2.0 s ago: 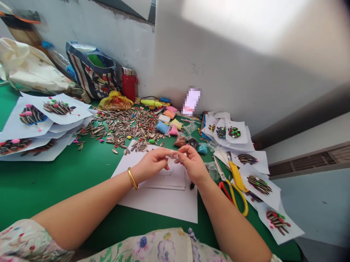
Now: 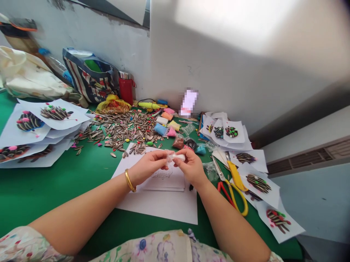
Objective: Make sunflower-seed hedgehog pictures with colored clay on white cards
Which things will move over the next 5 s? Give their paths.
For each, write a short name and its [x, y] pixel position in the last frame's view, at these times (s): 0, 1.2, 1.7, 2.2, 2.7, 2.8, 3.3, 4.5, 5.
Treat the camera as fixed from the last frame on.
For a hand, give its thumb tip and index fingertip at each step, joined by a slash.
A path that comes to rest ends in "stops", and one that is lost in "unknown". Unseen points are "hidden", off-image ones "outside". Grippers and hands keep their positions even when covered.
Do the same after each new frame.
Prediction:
small clear plastic bag of white clay: [176, 157] [171, 159] [171, 156] [171, 156] [170, 161] [171, 159] [171, 158] [174, 153] [179, 146]
left hand: [171, 161]/[175, 155] [171, 159]/[170, 160] [170, 159]/[170, 155] [170, 160]/[173, 154] [171, 162]/[171, 164] [170, 160]/[171, 159] [168, 158]/[169, 156] [161, 144]/[162, 146] [160, 144]/[161, 140]
right hand: [173, 159]/[176, 155] [171, 163]/[169, 158] [173, 160]/[174, 156] [175, 158]/[178, 157] [171, 160]/[175, 159] [173, 158]/[176, 157] [174, 158]/[178, 157] [180, 152]/[178, 148] [185, 150]/[186, 147]

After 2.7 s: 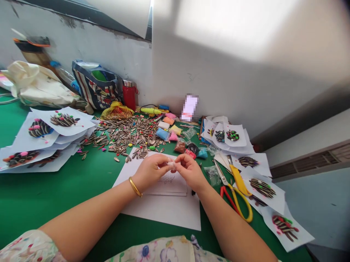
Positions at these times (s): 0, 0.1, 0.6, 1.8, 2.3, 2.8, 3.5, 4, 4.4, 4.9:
small clear plastic bag of white clay: [172, 165] [173, 163] [173, 162] [177, 157] [181, 150] [176, 152] [175, 156] [173, 158] stops
left hand: [173, 166]/[174, 168] [172, 164]/[173, 163] [171, 162]/[171, 160] [163, 149]/[165, 151] [162, 149]/[164, 145] [165, 152]/[164, 148] [168, 157]/[168, 155] [169, 160]/[169, 157] [169, 163]/[171, 159] [168, 162]/[170, 161]
right hand: [174, 164]/[177, 163] [176, 162]/[179, 161] [177, 162]/[180, 161] [182, 156]/[180, 152] [187, 154]/[188, 151] [184, 156]/[181, 152] [180, 160]/[177, 159] [178, 162]/[174, 159] [174, 164]/[172, 161] [175, 163]/[172, 161]

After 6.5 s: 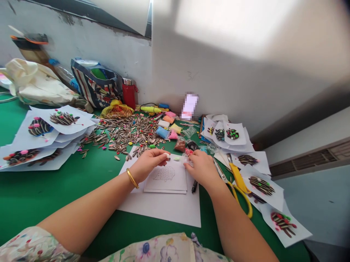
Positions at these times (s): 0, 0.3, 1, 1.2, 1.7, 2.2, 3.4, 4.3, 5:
small clear plastic bag of white clay: [176, 157] [176, 157] [176, 157] [176, 157] [176, 157] [176, 157] [173, 161] [173, 164] [190, 151]
small piece of white clay: [168, 155] [172, 160] [174, 163] [173, 164] [174, 157] [169, 156] hidden hidden hidden
left hand: [170, 155]/[170, 156] [173, 160]/[173, 163] [173, 161]/[171, 168] [175, 164]/[173, 169] [172, 158]/[174, 160] [170, 156]/[171, 156] [170, 160]/[167, 157] [170, 165]/[171, 164] [163, 154]/[165, 154]
right hand: [186, 163]/[188, 162] [175, 166]/[174, 156] [175, 164]/[173, 163] [174, 165]/[172, 166] [177, 161]/[174, 157] [187, 163]/[186, 155] [177, 165]/[176, 161] [174, 168]/[173, 163] [191, 159]/[187, 155]

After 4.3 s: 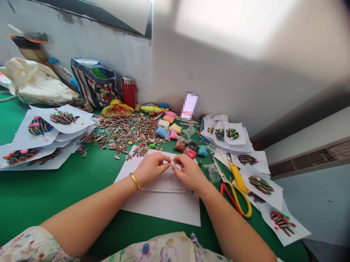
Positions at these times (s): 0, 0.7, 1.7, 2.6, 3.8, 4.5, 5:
small clear plastic bag of white clay: [173, 164] [190, 151] hidden hidden [203, 158] stops
small piece of white clay: hidden hidden hidden hidden [168, 157] [174, 158] [175, 164]
left hand: [170, 164]/[171, 163] [163, 154]/[165, 153] [160, 157]/[161, 155] [160, 159]/[162, 158] [169, 159]/[167, 158] [174, 153]/[172, 163] [161, 176]/[161, 171]
right hand: [174, 167]/[173, 162] [191, 159]/[187, 155] [177, 166]/[177, 162] [188, 167]/[185, 164] [176, 160]/[172, 156] [177, 161]/[174, 160] [175, 166]/[173, 163]

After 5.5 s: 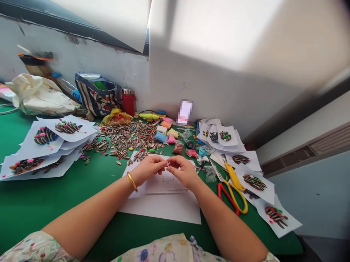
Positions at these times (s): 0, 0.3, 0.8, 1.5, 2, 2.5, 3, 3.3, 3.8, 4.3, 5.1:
right hand: [167, 168]/[166, 164] [169, 168]/[168, 169] [170, 167]/[170, 169] [173, 165]/[169, 170] [168, 170]/[168, 169] [170, 170]/[172, 173] [169, 169]/[170, 172] [170, 170]/[168, 171] [170, 168]/[169, 170] [172, 166]/[170, 171] [172, 166]/[172, 169]

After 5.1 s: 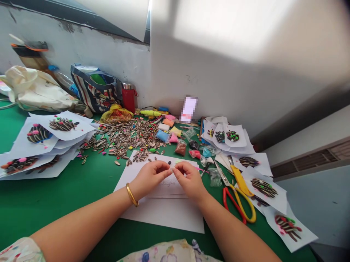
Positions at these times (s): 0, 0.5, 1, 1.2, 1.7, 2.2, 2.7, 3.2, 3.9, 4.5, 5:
small piece of white clay: [172, 168] [171, 169] [170, 169] [170, 171] [169, 176] [170, 179] [165, 182] stops
left hand: [172, 171]/[170, 173] [173, 172]/[172, 170] [171, 168]/[171, 168] [173, 170]/[173, 170] [166, 169]/[168, 166] [159, 186]/[166, 174] [165, 179]/[163, 180] [163, 180]/[161, 179] [165, 178]/[164, 179] [158, 185]/[165, 186] [159, 187]/[167, 182]
right hand: [174, 169]/[174, 172] [174, 170]/[173, 172] [169, 174]/[167, 170] [167, 174]/[167, 174] [168, 179]/[169, 182] [172, 179]/[173, 182] [168, 186]/[169, 188] [168, 190]/[169, 192] [175, 183]/[171, 185] [176, 182]/[166, 180] [176, 185]/[164, 181]

